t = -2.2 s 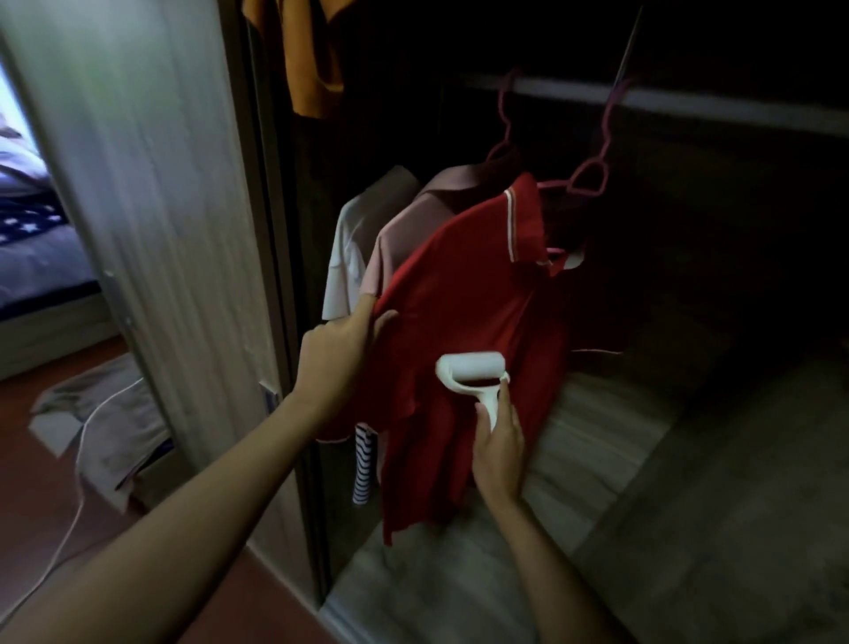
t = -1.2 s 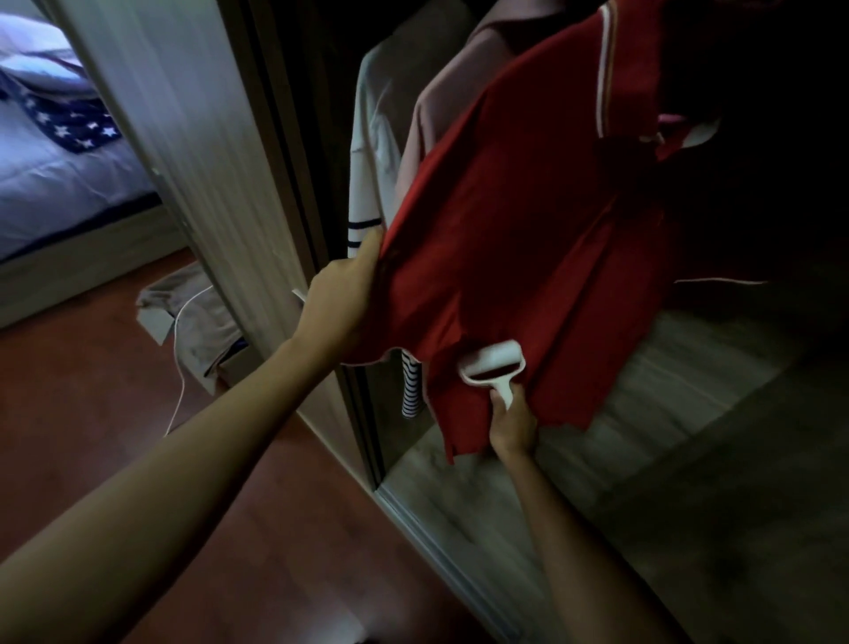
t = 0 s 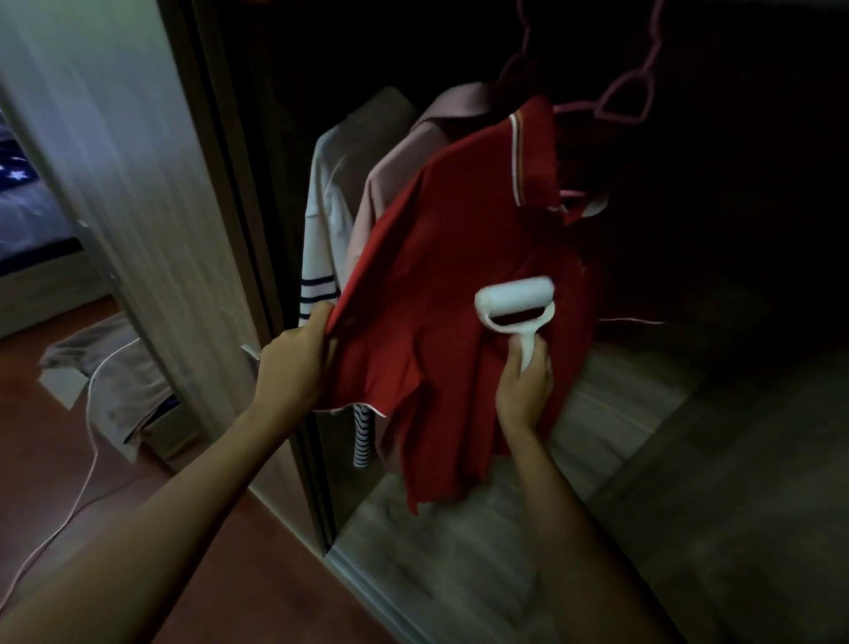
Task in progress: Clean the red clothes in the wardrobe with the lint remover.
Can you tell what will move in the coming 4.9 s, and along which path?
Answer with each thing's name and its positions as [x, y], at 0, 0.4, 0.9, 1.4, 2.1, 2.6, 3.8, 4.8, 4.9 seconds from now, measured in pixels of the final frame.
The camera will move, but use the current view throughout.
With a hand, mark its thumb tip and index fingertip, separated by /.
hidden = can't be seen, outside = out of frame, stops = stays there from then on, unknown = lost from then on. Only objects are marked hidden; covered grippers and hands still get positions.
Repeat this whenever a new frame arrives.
white lint roller: [517, 308] [505, 355] [457, 377] [549, 317] [604, 280] [657, 237] [567, 335] [485, 396] [487, 398]
red polo shirt with white trim: [464, 292] [471, 288] [515, 306] [521, 320] [529, 311] [532, 314] [528, 283] stops
left hand: [343, 336]/[329, 317] [343, 324]/[337, 319] [441, 246]/[408, 225] [451, 214]/[436, 207] [456, 231]/[480, 162] [477, 244]/[496, 179] [463, 257]/[496, 203] [448, 302]/[482, 252] [444, 310]/[478, 259]
right hand: [518, 342]/[519, 341] [511, 381]/[510, 384] [468, 400]/[473, 401] [551, 349]/[557, 348] [603, 306]/[602, 308] [654, 266]/[648, 270] [555, 368]/[562, 364] [485, 429]/[493, 421] [487, 430]/[496, 422]

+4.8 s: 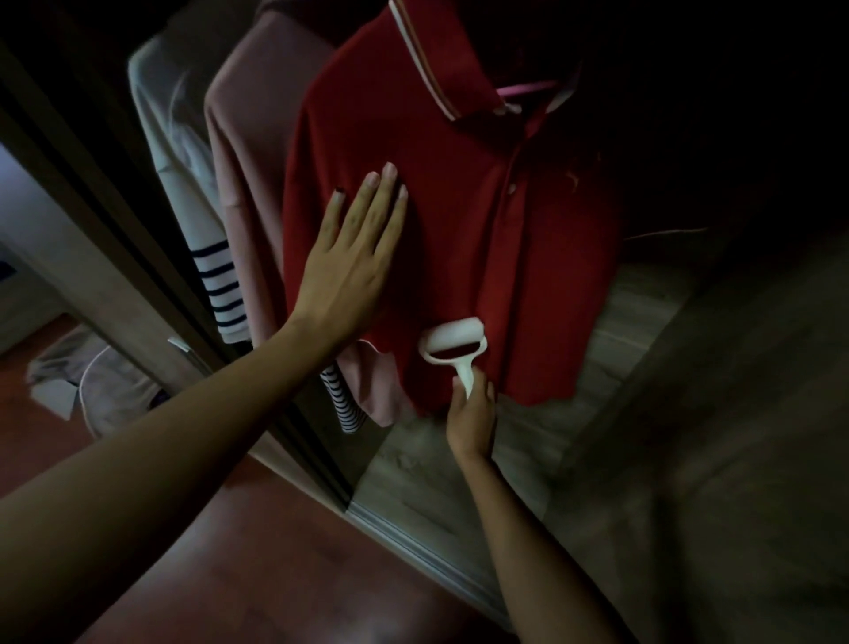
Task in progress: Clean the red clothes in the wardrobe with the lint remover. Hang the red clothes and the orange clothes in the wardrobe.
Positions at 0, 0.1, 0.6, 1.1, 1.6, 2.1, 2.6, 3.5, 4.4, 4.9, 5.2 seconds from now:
white lint roller: [455, 345] [457, 347] [464, 415] [479, 494] outside hidden hidden hidden hidden hidden hidden
red polo shirt with white trim: [464, 212] [464, 217] [445, 240] [407, 22] stops
left hand: [367, 251]/[396, 182] [369, 261]/[394, 191] [394, 376]/[389, 312] [419, 461]/[415, 407] outside unknown
right hand: [458, 380]/[467, 370] [460, 381]/[471, 370] [471, 444]/[486, 431] [475, 550]/[502, 527] outside unknown

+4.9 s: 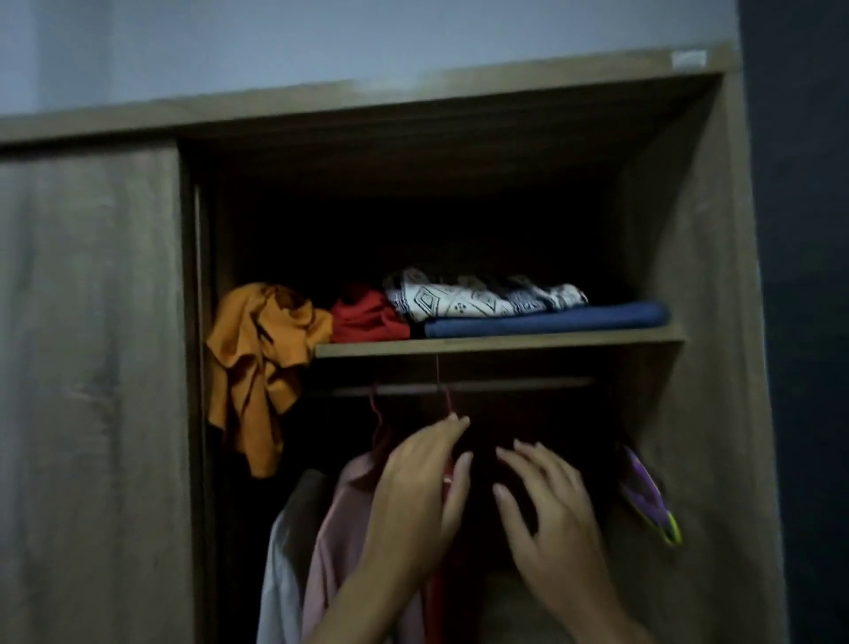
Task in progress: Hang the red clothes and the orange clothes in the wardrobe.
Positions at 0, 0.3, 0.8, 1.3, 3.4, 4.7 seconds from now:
black and white patterned cloth: [484, 297] [461, 298] [456, 292] [467, 295] [521, 310] [536, 306]
red polo shirt with yellow trim: [367, 317] [367, 317] [367, 317] [367, 317] [367, 317] [342, 286]
left hand: [465, 455]/[467, 419] [425, 313]/[420, 281] [435, 293]/[439, 289] [427, 308]/[436, 300] [503, 292]/[487, 306] [376, 299]/[353, 227]
right hand: [497, 484]/[494, 451] [468, 316]/[467, 284] [449, 310]/[448, 288] [507, 301]/[495, 298] [521, 299]/[524, 314] [405, 272]/[392, 233]

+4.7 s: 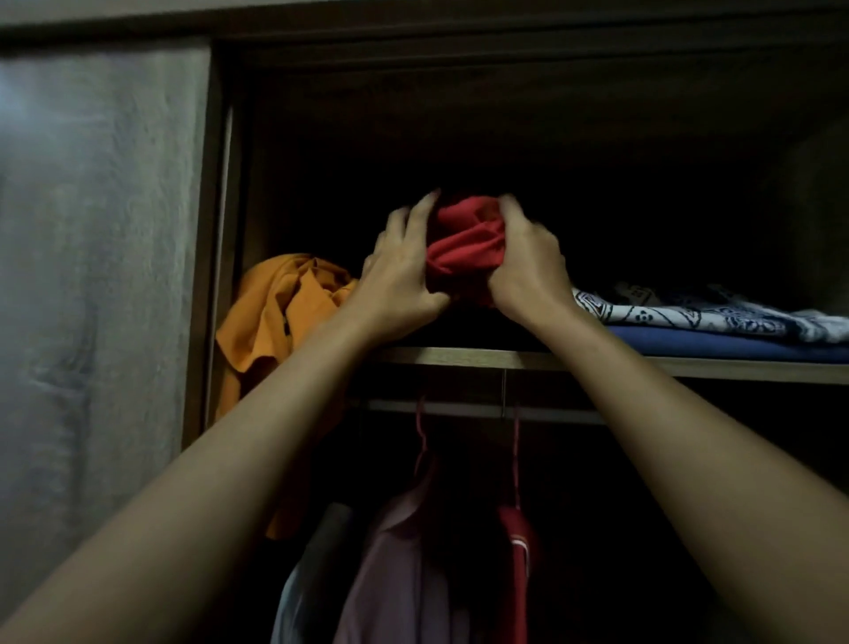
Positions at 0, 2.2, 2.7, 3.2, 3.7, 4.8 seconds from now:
red polo shirt with yellow trim: [466, 246] outside outside outside outside outside
left hand: [455, 290]/[436, 189] outside/[615, 500] outside outside outside outside
right hand: [495, 258]/[484, 204] outside outside outside outside outside/[739, 621]

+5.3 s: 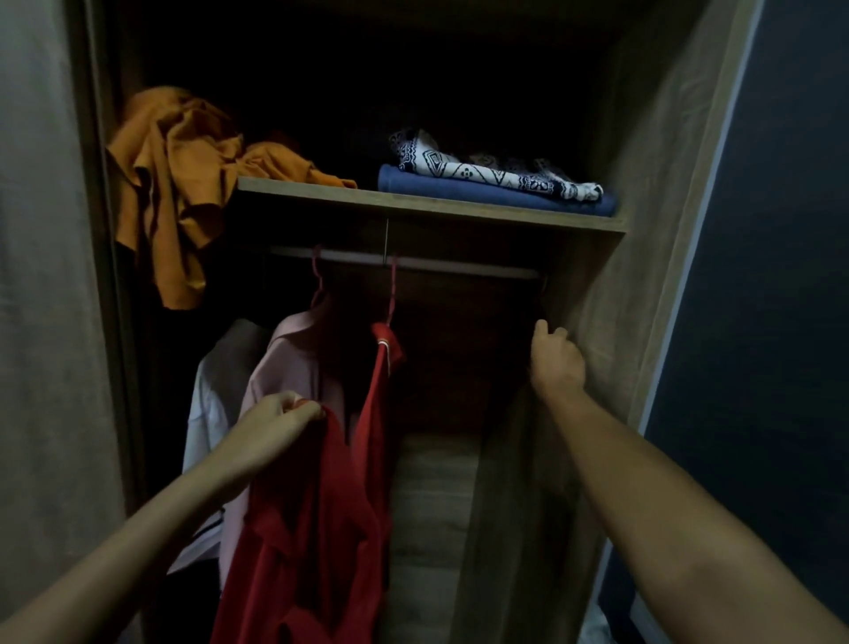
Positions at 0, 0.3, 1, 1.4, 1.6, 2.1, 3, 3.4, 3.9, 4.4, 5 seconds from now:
red polo shirt with yellow trim: [308, 538] [302, 533] [260, 636] outside outside outside outside outside outside outside [435, 462]
purple plastic hanger: [528, 391] [514, 402] [480, 430] [429, 613] outside [332, 615] [400, 580] [404, 550] [410, 477] [452, 447] [442, 307]
left hand: [320, 406]/[313, 426] [314, 403]/[299, 422] [305, 435]/[292, 467] [304, 501]/[291, 531] [308, 523]/[286, 564] [303, 538]/[297, 566] [267, 604]/[255, 601] [283, 580]/[251, 594] [314, 564]/[296, 571] [386, 565]/[374, 577] [390, 387]/[384, 343]
right hand: [545, 362]/[545, 337] [534, 338]/[538, 325] [496, 452]/[482, 468] [427, 586]/[439, 576] [387, 637]/[413, 626] [348, 578]/[318, 598] [286, 593]/[290, 584] [355, 531]/[346, 553] [364, 480]/[361, 507] [399, 508]/[408, 493] [440, 345]/[437, 339]

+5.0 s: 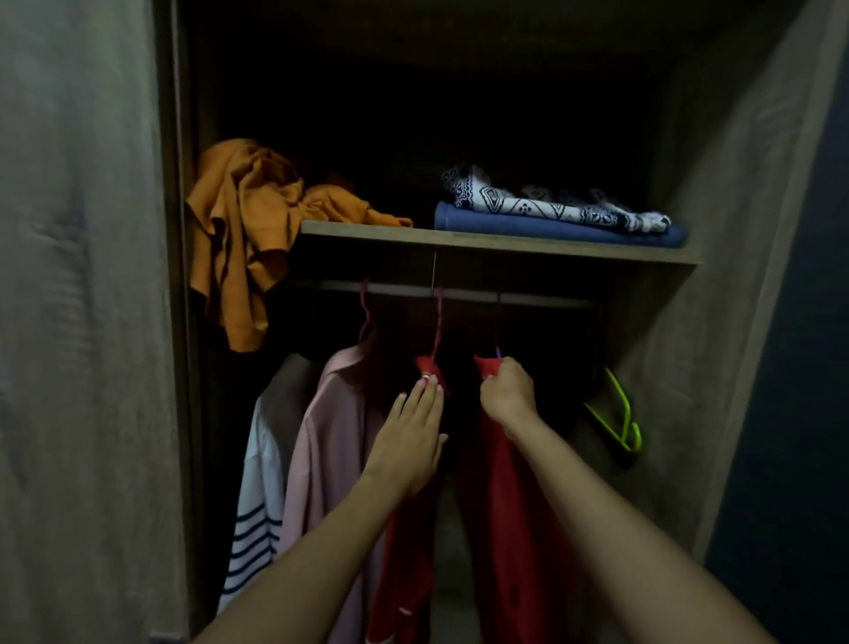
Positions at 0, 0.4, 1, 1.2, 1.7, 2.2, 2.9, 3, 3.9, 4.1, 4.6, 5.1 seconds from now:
red polo shirt with yellow trim: [511, 518] [481, 485] [464, 541] [444, 438] stops
purple plastic hanger: [499, 343] [477, 301] stops
orange shirt: [248, 223] [248, 223] [248, 223] [248, 223] [253, 201] [279, 211] [241, 515] [260, 537] [328, 607] outside [397, 639] outside
left hand: [445, 426]/[438, 379] [426, 432]/[432, 383] [403, 459]/[424, 390] [399, 422]/[408, 364] [285, 199]/[266, 161] [264, 212]/[227, 149] [248, 441]/[296, 477] [248, 459]/[287, 477] [208, 551]/[226, 540] [321, 561]/[306, 506] [285, 521]/[279, 555] [338, 456]/[331, 489]
right hand: [496, 382]/[492, 374] [478, 365]/[475, 365] [470, 454]/[479, 387] [451, 400]/[492, 351] [304, 186]/[324, 149] [300, 209]/[315, 193] [391, 465]/[415, 457] [385, 499]/[400, 481] [422, 513]/[400, 523] [395, 551]/[373, 548] [439, 514]/[441, 495] [387, 562]/[402, 508]

